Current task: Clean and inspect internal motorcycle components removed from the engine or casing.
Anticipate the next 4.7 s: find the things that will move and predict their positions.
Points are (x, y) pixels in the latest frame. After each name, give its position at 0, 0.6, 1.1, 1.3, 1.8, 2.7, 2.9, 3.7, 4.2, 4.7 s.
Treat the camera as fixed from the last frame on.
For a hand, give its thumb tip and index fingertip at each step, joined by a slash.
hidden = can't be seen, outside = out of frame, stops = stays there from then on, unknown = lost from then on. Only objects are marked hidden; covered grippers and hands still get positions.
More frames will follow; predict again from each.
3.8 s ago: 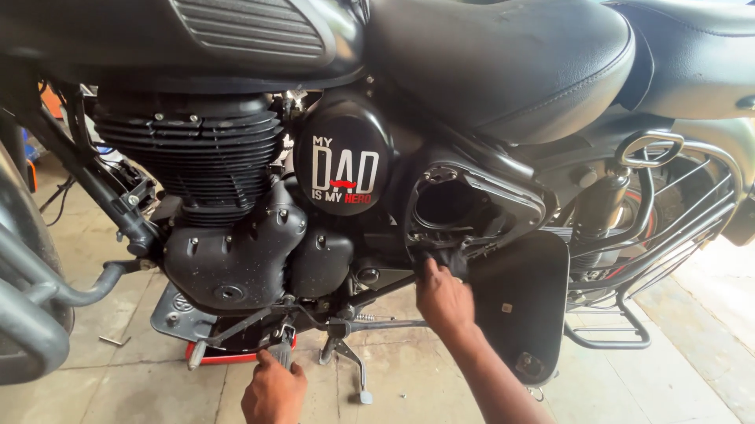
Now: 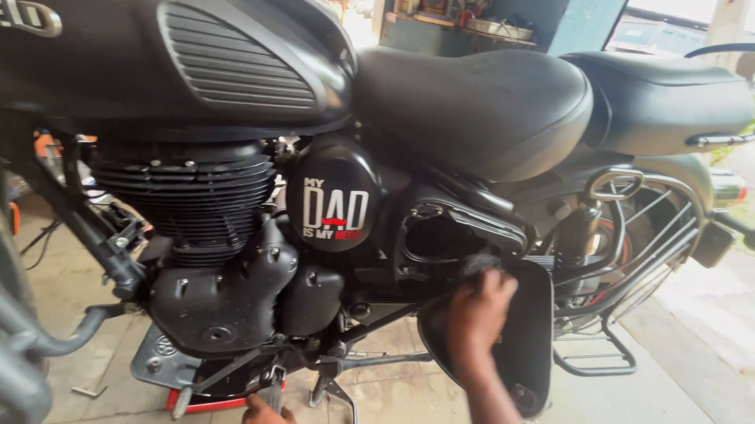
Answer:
dark grey cloth: (478, 266) (443, 280) (439, 278) (438, 286) (438, 290) (460, 289) (461, 291) (451, 287) (450, 311) (429, 285)
right hand: (470, 283)/(483, 271) (428, 294)/(449, 272) (434, 286)/(447, 279) (439, 294)/(446, 294) (448, 289)/(451, 293) (458, 298)/(463, 271) (462, 301)/(460, 275) (470, 302)/(468, 288) (462, 323)/(457, 309) (428, 291)/(429, 291)

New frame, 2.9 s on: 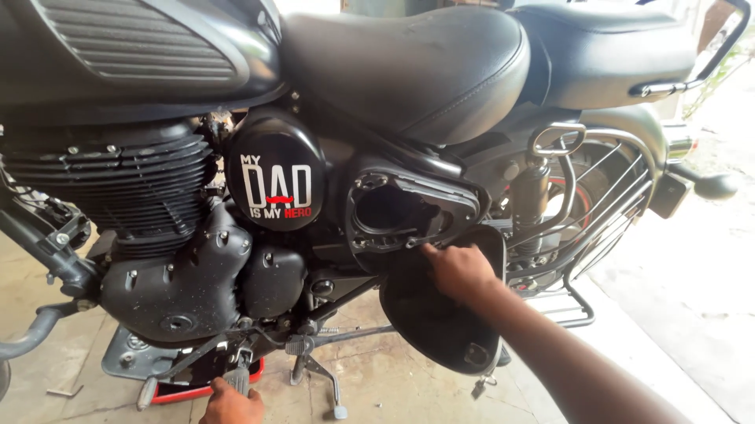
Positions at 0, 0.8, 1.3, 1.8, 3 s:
dark grey cloth: (425, 264) (415, 261) (415, 285) (393, 259) (350, 285)
right hand: (425, 274)/(424, 248) (434, 274)/(432, 260) (426, 296)/(422, 282) (391, 266)/(395, 266) (352, 278)/(342, 272)

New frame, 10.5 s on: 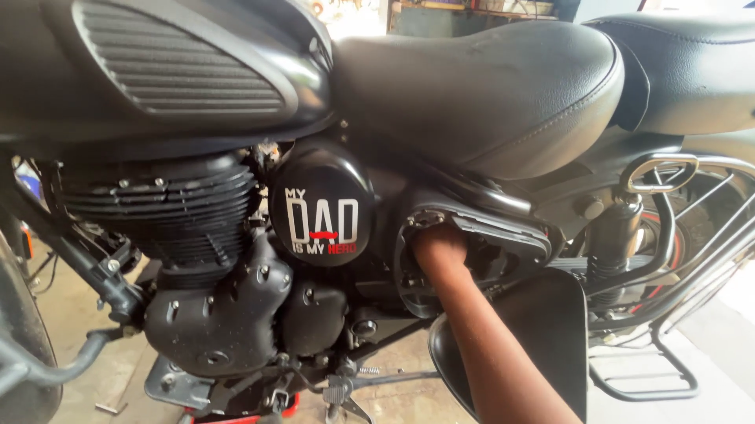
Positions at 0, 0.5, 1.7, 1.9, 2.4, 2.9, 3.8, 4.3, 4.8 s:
dark grey cloth: hidden hidden hidden (394, 246) (122, 312) (135, 309) (153, 323) (166, 330) (281, 356)
right hand: (420, 233)/(426, 233) (412, 226)/(413, 222) (409, 252)/(406, 256) (404, 260)/(399, 251) (230, 296)/(220, 271) (243, 319)/(238, 292) (245, 345)/(213, 329) (234, 358)/(221, 348) (332, 355)/(323, 336)

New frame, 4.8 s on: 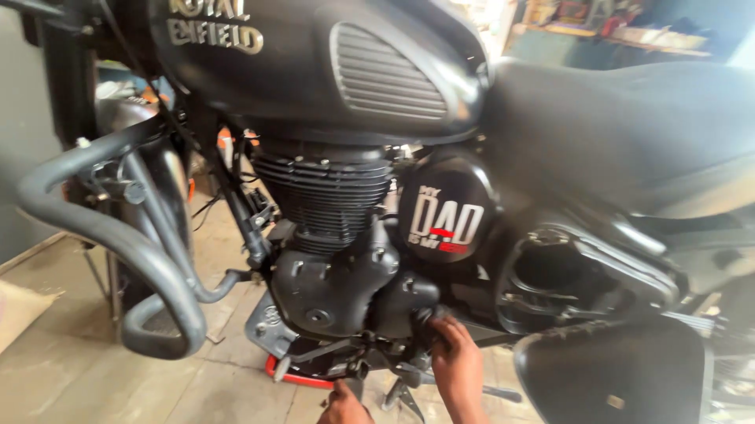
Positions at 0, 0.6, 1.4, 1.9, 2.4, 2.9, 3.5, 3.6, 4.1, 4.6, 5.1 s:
dark grey cloth: (422, 330) (434, 392) outside outside outside outside stops
left hand: (359, 405)/(333, 377) (437, 388)/(412, 368) unknown
right hand: (434, 348)/(427, 328) (485, 410)/(425, 385) outside outside outside outside outside outside outside outside outside/(484, 411)

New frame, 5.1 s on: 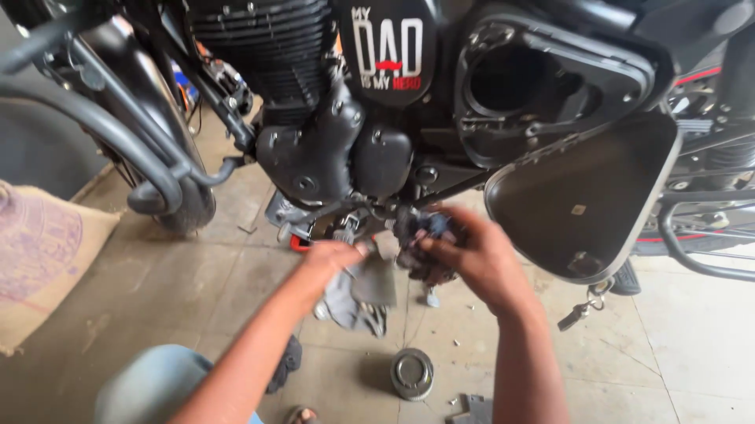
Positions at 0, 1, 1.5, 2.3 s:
multicolored cotton waste rag: (425, 245) (372, 294) (339, 259) (296, 352)
ribbed grey air filter cover: (360, 291) (304, 224) (311, 213) (315, 226)
left hand: (363, 251)/(361, 266) (331, 196)/(316, 221) (317, 191)/(309, 214) (296, 192)/(288, 216)
right hand: (421, 248)/(420, 228) (376, 314)/(371, 289) (344, 282)/(341, 266) (310, 347)/(306, 332)

